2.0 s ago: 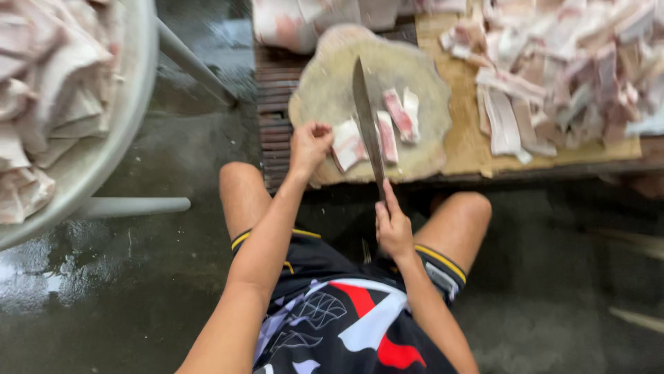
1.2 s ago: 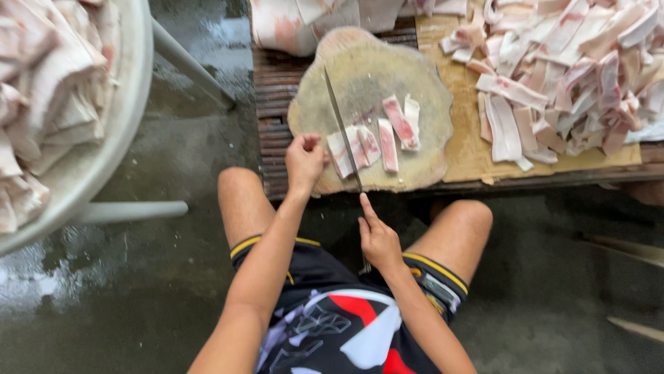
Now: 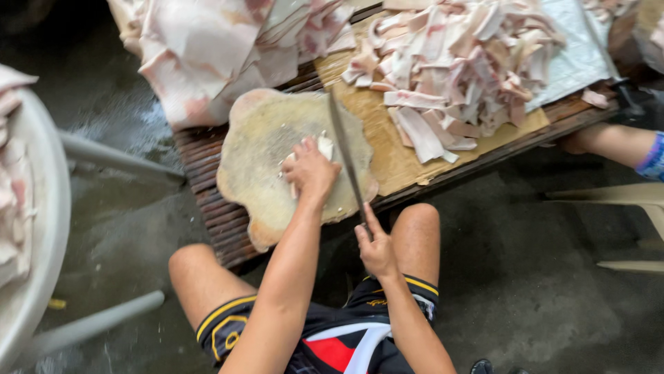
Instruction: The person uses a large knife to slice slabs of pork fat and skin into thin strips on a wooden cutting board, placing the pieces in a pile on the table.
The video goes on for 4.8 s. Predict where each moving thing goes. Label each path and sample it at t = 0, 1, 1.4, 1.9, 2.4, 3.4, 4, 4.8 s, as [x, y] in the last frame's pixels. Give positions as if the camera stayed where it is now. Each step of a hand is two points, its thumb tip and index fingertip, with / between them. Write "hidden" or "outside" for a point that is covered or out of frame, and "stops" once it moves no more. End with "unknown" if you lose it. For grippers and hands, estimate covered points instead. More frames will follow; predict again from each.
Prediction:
large knife: [350, 166] [505, 65] [531, 40] [366, 4] [338, 1] [317, 9] [357, 93] [329, 40]
small bunch of pork strips: [320, 154] outside hidden hidden hidden hidden hidden hidden
left hand: [339, 166]/[308, 142] [493, 31]/[489, 14] [496, 15]/outside outside outside outside [277, 18]/[262, 8] outside
right hand: [357, 228]/[365, 203] [473, 105]/[507, 76] [478, 104]/[513, 83] [363, 67]/[378, 34] [339, 69]/[353, 37] [319, 67]/[332, 38] [356, 138]/[367, 111] [335, 88]/[344, 58]

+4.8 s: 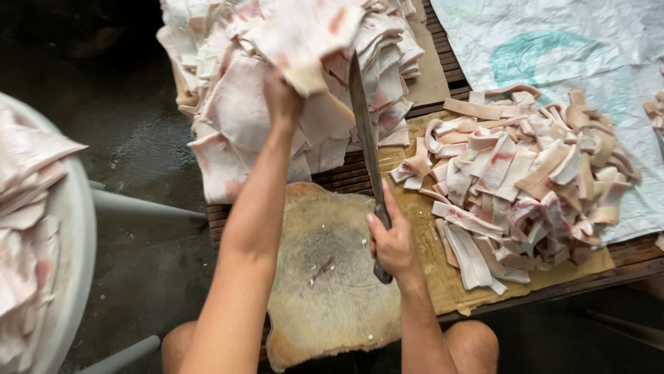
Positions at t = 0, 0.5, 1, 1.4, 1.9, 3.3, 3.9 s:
large knife: [369, 161] [388, 276] [401, 307] [391, 294] [429, 291] [372, 299] [333, 281]
red-marked slab of pork skin: [309, 57] [315, 224] [314, 249] [322, 254] [347, 265] [326, 251] [350, 269]
left hand: [289, 61]/[306, 68] [298, 241]/[304, 231] [318, 323]/[332, 299] [322, 222]/[306, 193] [322, 301]/[298, 257] [312, 243]/[305, 229] [291, 262]/[271, 257]
right hand: [369, 218]/[383, 181] [385, 340]/[401, 296] [393, 368]/[412, 328] [382, 359]/[399, 322] [396, 364]/[425, 332] [369, 368]/[384, 333] [353, 369]/[358, 336]

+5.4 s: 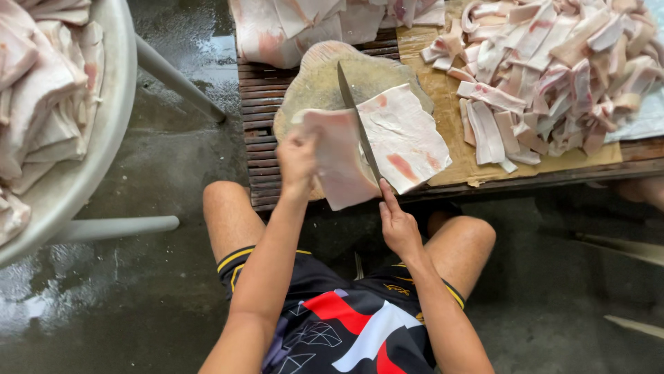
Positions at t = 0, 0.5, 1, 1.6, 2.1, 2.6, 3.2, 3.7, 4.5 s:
large knife: [365, 145] [399, 134] [381, 138] [372, 154] [376, 132] [532, 130] [408, 137] [383, 127] [388, 153]
red-marked slab of pork skin: [402, 137] [432, 122] [448, 130] stops
narrow piece of pork skin: [337, 156] [337, 169] [344, 174] [345, 162] [346, 156] [340, 159] [343, 158] [346, 161] [343, 157]
left hand: [316, 136]/[315, 142] [303, 178]/[295, 161] [316, 165]/[319, 154] [312, 166]/[316, 157] [321, 151]/[324, 149] [318, 150]/[322, 145] [324, 154]/[329, 149] [320, 151]/[324, 146] [323, 147]/[327, 141]
right hand: [383, 207]/[385, 182] [404, 209]/[414, 181] [390, 214]/[396, 185] [388, 221]/[389, 198] [386, 214]/[392, 189] [445, 257]/[440, 240] [405, 211]/[414, 185] [393, 220]/[400, 189] [392, 221]/[400, 196]

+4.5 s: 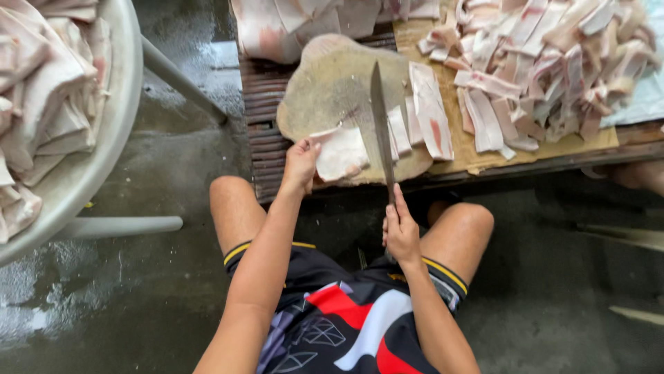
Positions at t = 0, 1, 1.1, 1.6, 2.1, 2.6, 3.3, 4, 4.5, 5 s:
large knife: [384, 145] [422, 117] [476, 104] [374, 142] [414, 109] [355, 151] [491, 153] [350, 146] [366, 129] [400, 129]
red-marked slab of pork skin: [431, 111] [431, 111] [431, 111] [431, 111] [431, 111] [431, 111] [483, 116] [303, 138] [295, 137] [304, 149]
large bunch of pork strips: hidden hidden hidden [390, 129] [390, 129] [390, 129] [390, 129] [390, 129] [390, 129] [415, 112]
left hand: [321, 143]/[324, 137] [323, 157]/[324, 158] [321, 156]/[323, 158] [334, 158]/[335, 158] [328, 156]/[332, 160] [332, 152]/[334, 150] [439, 104]/[426, 100] [278, 175]/[273, 162] [281, 132]/[274, 133] [282, 163]/[284, 152]
right hand: [390, 212]/[397, 187] [406, 232]/[429, 202] [402, 232]/[432, 214] [379, 204]/[385, 181] [402, 230]/[421, 208] [368, 209]/[371, 185] [457, 205]/[480, 190] [371, 211]/[375, 185] [377, 203]/[382, 178] [397, 191]/[406, 167]

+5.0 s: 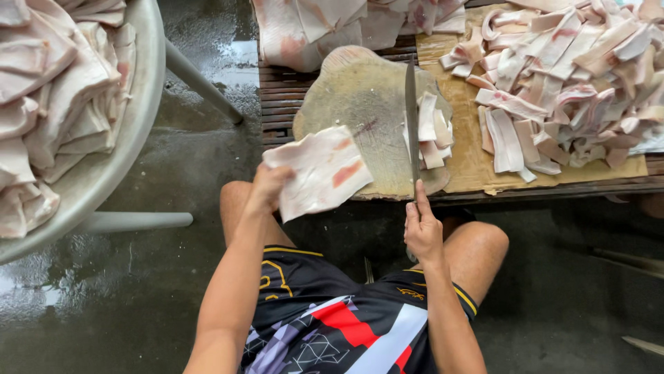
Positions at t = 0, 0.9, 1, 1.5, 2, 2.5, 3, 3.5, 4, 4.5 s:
large knife: [414, 145] [433, 125] [376, 148] [400, 134] [373, 156] [383, 148] [359, 156] [366, 183] [371, 145] [419, 126]
red-marked slab of pork skin: [320, 171] [347, 158] [345, 156] [346, 159] [344, 159] [347, 163] [336, 160] [335, 161] [344, 148] [340, 160]
large bunch of pork strips: [431, 131] [421, 141] stops
left hand: [293, 173]/[295, 162] [317, 144]/[319, 138] [314, 142]/[317, 138] [326, 140]/[328, 138] [322, 141]/[324, 140] [331, 145]/[334, 140] [315, 147]/[318, 145] [314, 144]/[316, 140] [321, 153]/[306, 149] [323, 175]/[318, 168]
right hand: [408, 208]/[418, 183] [399, 223]/[406, 208] [381, 221]/[385, 201] [404, 219]/[414, 188] [379, 219]/[381, 193] [390, 213]/[395, 187] [369, 225]/[371, 201] [377, 253]/[381, 226] [383, 212]/[388, 189] [398, 240]/[413, 221]

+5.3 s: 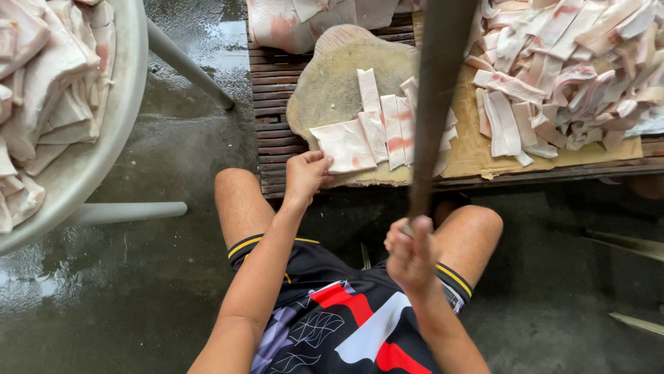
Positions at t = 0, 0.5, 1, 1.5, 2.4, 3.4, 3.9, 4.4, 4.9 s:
large knife: [434, 114] [380, 114] [349, 148] [355, 145] [485, 142] [423, 146] [424, 132] [423, 137] [444, 119]
large bunch of pork strips: [399, 125] [399, 125] [399, 125] [399, 125] [410, 130] [381, 138] [389, 135] [392, 112] [406, 66]
left hand: [331, 157]/[332, 156] [329, 157]/[331, 160] [323, 154]/[326, 151] [351, 142]/[351, 145] [392, 145]/[454, 119] [344, 157]/[415, 131] [354, 155]/[407, 121] [385, 144]/[378, 117] [404, 88]/[395, 70]
right hand: [400, 233]/[419, 214] [386, 208]/[393, 176] [358, 213]/[362, 183] [366, 206]/[372, 193] [441, 198]/[442, 200] [404, 198]/[408, 202] [380, 176]/[393, 176] [398, 186]/[401, 188] [415, 181]/[419, 177]

